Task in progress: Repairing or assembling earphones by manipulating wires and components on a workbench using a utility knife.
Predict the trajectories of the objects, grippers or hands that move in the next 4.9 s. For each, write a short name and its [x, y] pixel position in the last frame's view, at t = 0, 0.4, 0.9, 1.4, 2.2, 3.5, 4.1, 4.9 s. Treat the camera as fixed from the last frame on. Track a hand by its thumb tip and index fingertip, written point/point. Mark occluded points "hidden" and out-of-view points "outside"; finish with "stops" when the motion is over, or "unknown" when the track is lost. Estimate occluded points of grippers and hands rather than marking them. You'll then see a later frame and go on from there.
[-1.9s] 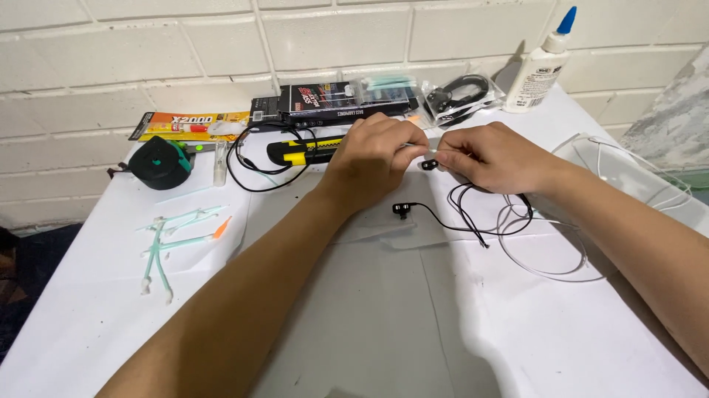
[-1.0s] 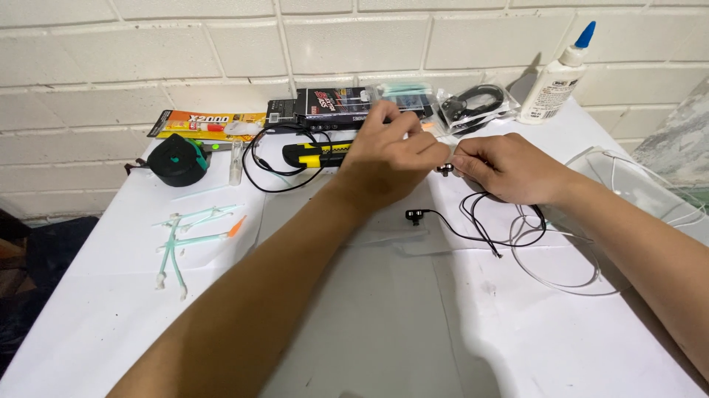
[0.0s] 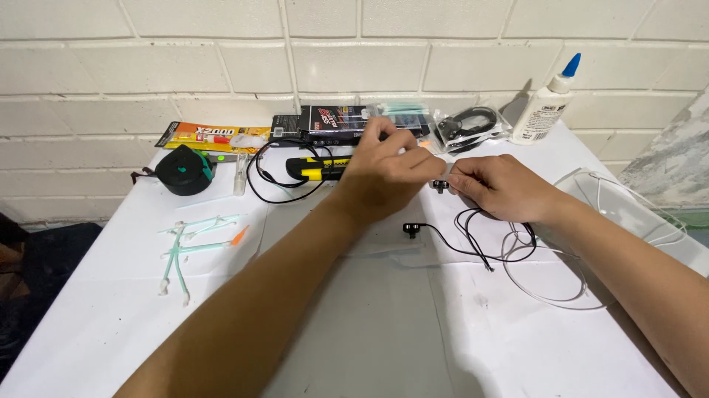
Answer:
mint green cotton swab: [448, 169] [433, 178] hidden hidden hidden hidden hidden [440, 200]
left hand: [431, 150]/[424, 173] [444, 162]/[427, 166] [437, 166]/[427, 175] [441, 172]/[428, 179] [433, 170]/[419, 178] [448, 176]/[445, 183] [400, 160]/[418, 130] [413, 188]/[420, 188]
right hand: [453, 176]/[466, 196] [451, 190]/[462, 198] [451, 192]/[462, 200] [451, 191]/[461, 199] [450, 192]/[459, 199] [455, 189]/[464, 198] [457, 202]/[458, 211] [462, 207]/[456, 215]

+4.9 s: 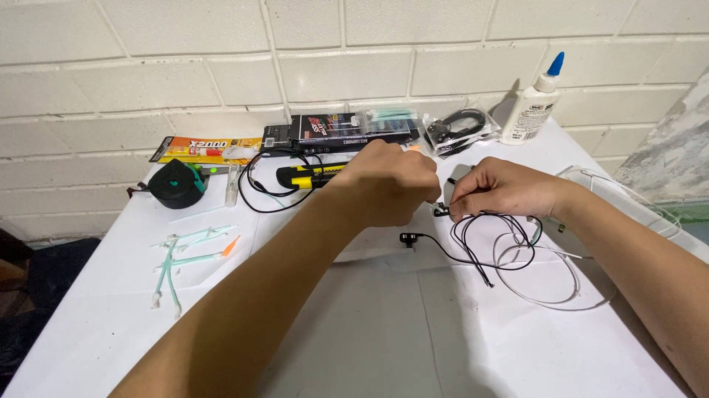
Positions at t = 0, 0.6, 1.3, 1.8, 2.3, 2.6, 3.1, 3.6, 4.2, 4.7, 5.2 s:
mint green cotton swab: [432, 205] hidden hidden hidden hidden hidden hidden [452, 200] hidden hidden hidden
left hand: [405, 193]/[411, 193] [427, 183]/[422, 200] [437, 180]/[427, 197] [417, 176]/[407, 181] [443, 202]/[428, 201] [436, 197]/[423, 199] [425, 205]/[413, 205] [451, 197]/[434, 197] [434, 205]/[426, 202] stops
right hand: [454, 210]/[449, 219] [451, 208]/[452, 221] [452, 207]/[452, 221] [455, 216]/[455, 219] [454, 222]/[455, 222] [454, 223]/[457, 223] [454, 224]/[456, 222] [458, 226]/[457, 218] [456, 222]/[456, 217] [455, 227]/[456, 218] [443, 221]/[446, 216]

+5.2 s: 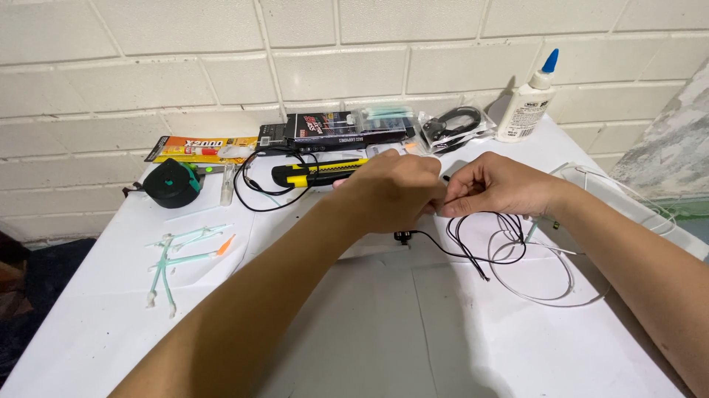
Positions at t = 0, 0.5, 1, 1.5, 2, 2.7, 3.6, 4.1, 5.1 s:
mint green cotton swab: hidden [439, 191] [444, 187] [449, 182] [454, 177] [469, 176] [449, 182] [444, 187] [432, 200]
left hand: [430, 205]/[422, 203] [425, 187]/[416, 196] [423, 194]/[414, 198] [432, 201]/[417, 198] [420, 193]/[413, 193] [417, 180]/[414, 184] [422, 190]/[422, 190] [412, 171]/[407, 172] [417, 201]/[416, 196]
right hand: [440, 218]/[443, 213] [439, 214]/[443, 210] [440, 215]/[442, 212] [436, 211]/[438, 210] [440, 204]/[442, 194] [446, 188]/[443, 189] [442, 197]/[439, 185] [441, 192]/[435, 195] [443, 221]/[436, 216]

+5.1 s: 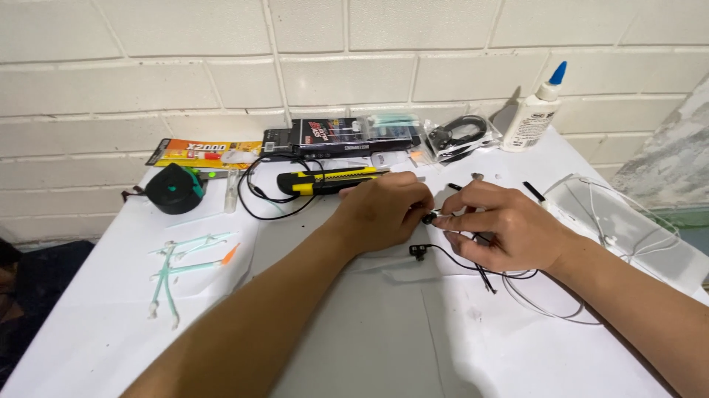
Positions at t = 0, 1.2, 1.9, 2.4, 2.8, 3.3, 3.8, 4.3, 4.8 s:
black wired earphones: [465, 259] [462, 258] [470, 254] [469, 245] [467, 247] [468, 245] stops
left hand: [423, 212]/[422, 207] [408, 208]/[418, 216] [415, 214]/[420, 216] [414, 213]/[418, 207] [415, 212]/[417, 209] [414, 214]/[418, 212] [411, 204]/[417, 198] stops
right hand: [450, 234]/[442, 229] [450, 238]/[438, 232] [450, 236]/[439, 228] [443, 214]/[436, 212] [437, 230]/[430, 205] [438, 221]/[430, 202] [445, 213]/[446, 211] [450, 206]/[446, 208] [455, 210]/[446, 213]

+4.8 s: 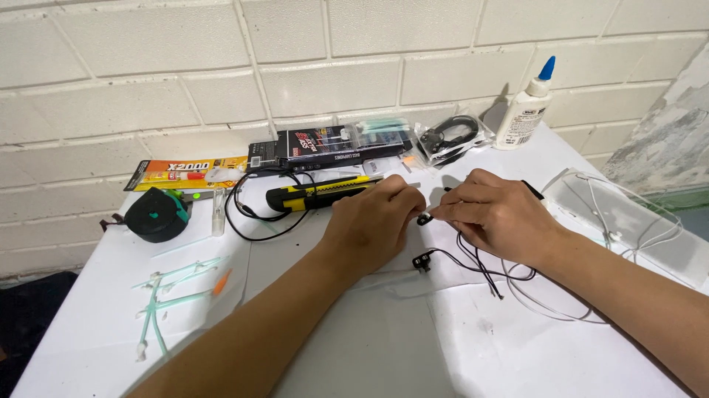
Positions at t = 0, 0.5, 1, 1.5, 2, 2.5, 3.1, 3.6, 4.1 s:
black wired earphones: [468, 245] [474, 237] [465, 217] [469, 214] [467, 216] [467, 210] [462, 207] [458, 214] [463, 215]
left hand: [413, 210]/[412, 206] [402, 209]/[406, 207] [409, 197]/[407, 196] [424, 203]/[420, 212] [417, 195]/[417, 212] [412, 192]/[409, 208] [407, 192]/[410, 197] [417, 199]/[418, 212] [412, 204]/[408, 216]
right hand: [453, 215]/[444, 218] [471, 197]/[466, 193] [435, 255]/[429, 247] [456, 217]/[447, 218] [449, 214]/[444, 216] [448, 212]/[443, 214] [449, 208]/[452, 216] [443, 216]/[452, 223] [445, 217]/[459, 226]

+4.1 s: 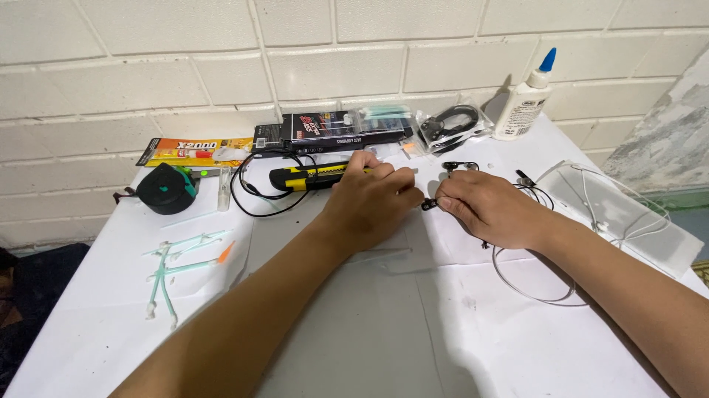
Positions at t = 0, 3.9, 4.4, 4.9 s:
black wired earphones: [456, 201] [487, 217] [495, 201] [495, 204]
mint green cotton swab: hidden hidden [501, 111] [487, 124]
right hand: [440, 203]/[452, 211] [468, 182]/[472, 185] [493, 141]/[502, 135] [482, 152]/[489, 143]

